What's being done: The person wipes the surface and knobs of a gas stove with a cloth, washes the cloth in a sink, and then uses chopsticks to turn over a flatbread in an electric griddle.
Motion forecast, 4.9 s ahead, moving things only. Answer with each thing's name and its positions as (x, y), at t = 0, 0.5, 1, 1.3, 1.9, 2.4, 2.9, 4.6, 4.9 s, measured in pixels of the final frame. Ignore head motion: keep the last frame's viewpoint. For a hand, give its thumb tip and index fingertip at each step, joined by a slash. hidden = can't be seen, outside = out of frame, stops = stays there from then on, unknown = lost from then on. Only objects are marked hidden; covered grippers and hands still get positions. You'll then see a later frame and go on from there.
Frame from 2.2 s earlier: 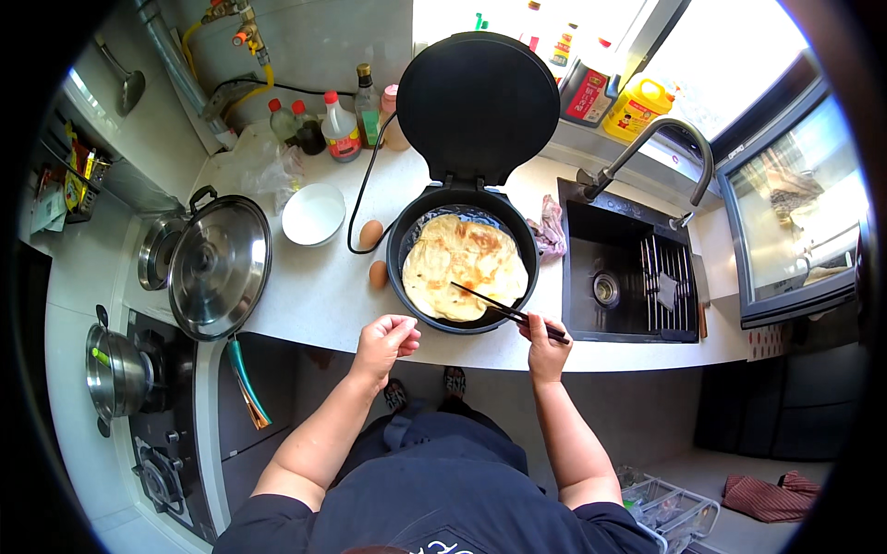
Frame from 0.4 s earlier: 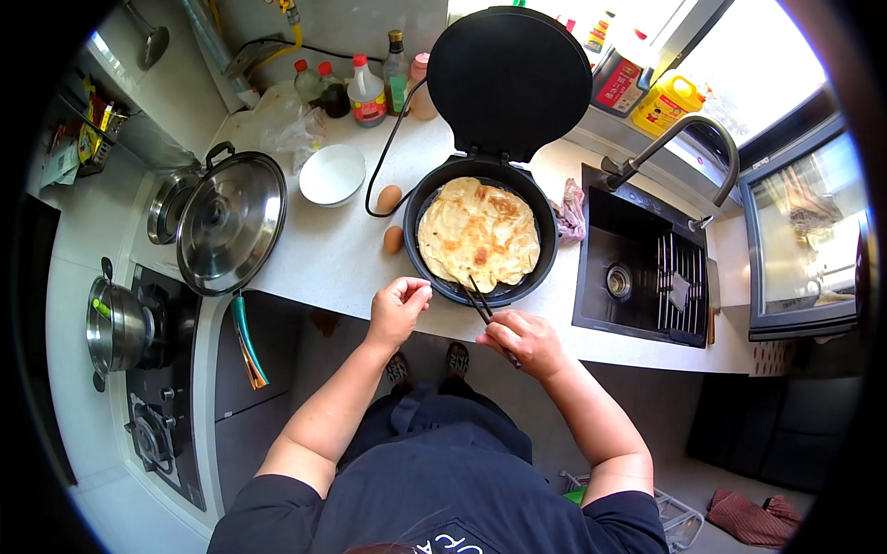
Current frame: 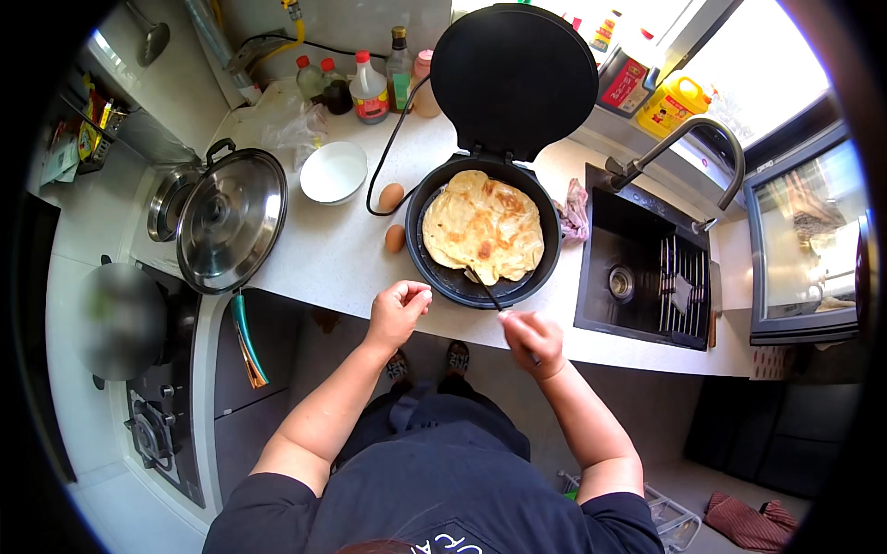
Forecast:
black chopsticks: (504, 316) (534, 290) (484, 300) (518, 276) (523, 278) (523, 283) (529, 286) (492, 306) (496, 310)
left hand: (427, 292)/(429, 291) (431, 292)/(432, 291) (431, 293)/(433, 292) (428, 298)/(429, 297) (432, 302)/(433, 302) (437, 299)/(439, 298) (455, 285)/(456, 285) (451, 291)/(452, 290) (446, 293)/(448, 291)
right hand: (511, 321)/(508, 312) (550, 299)/(554, 291) (483, 321)/(492, 316) (539, 274)/(538, 279) (557, 274)/(553, 279) (556, 288)/(549, 292) (555, 293)/(546, 298) (490, 327)/(496, 318) (500, 331)/(502, 317)

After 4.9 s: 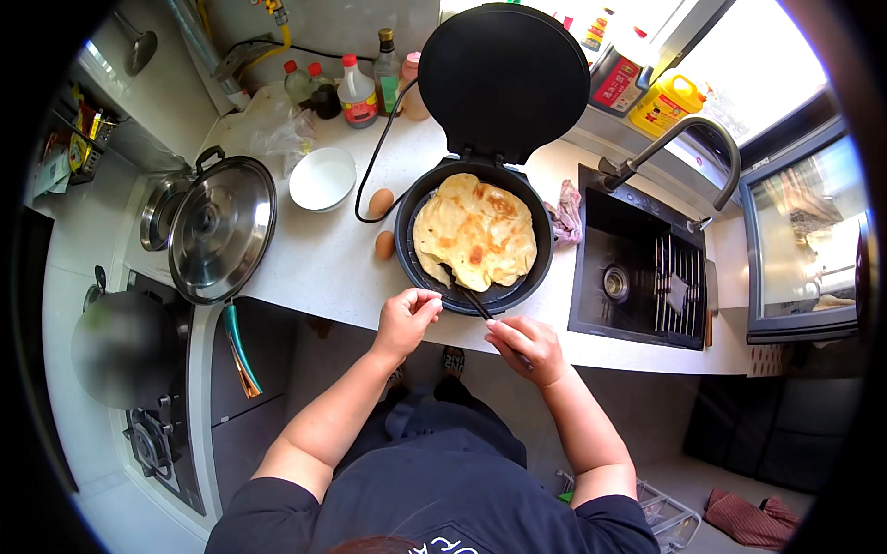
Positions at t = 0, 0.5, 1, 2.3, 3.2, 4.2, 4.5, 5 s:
black chopsticks: (488, 317) (506, 297) (513, 232) (478, 226) (365, 259) (327, 180) (326, 187) (327, 189)
golden flatbread: (475, 230) (479, 220) (492, 191) (478, 210) stops
right hand: (492, 338)/(494, 325) (508, 312)/(501, 303) (515, 237)/(516, 226) (477, 233)/(478, 226) (389, 307)/(375, 296) (324, 226)/(325, 232) (316, 237)/(324, 244) (376, 260)/(380, 233)

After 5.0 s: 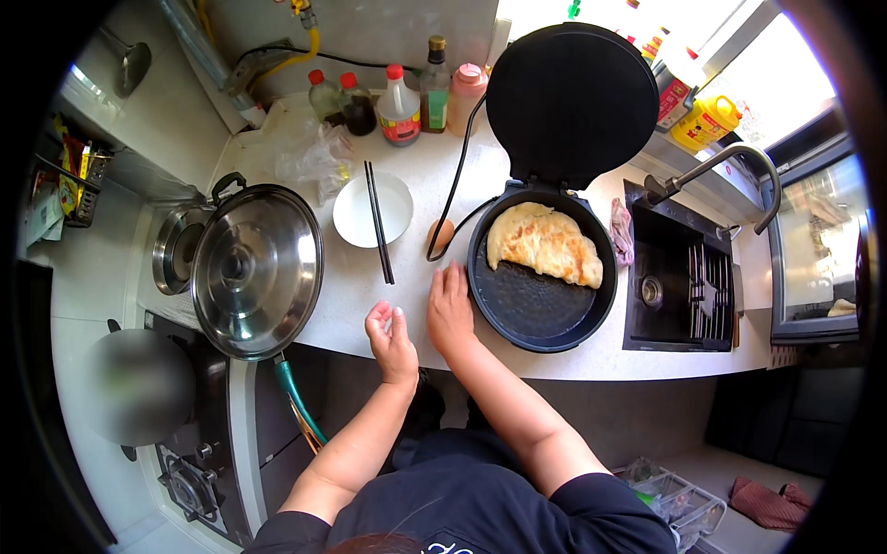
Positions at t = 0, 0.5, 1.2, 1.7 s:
brown egg: (441, 235) (441, 235) (477, 189) (599, 360)
left hand: (395, 311)/(387, 304) (405, 319)/(398, 311) (411, 319)/(408, 312) (580, 364)/(586, 349)
right hand: (437, 297)/(442, 269) (460, 220)/(462, 215) (480, 203)/(484, 181) (606, 353)/(606, 349)

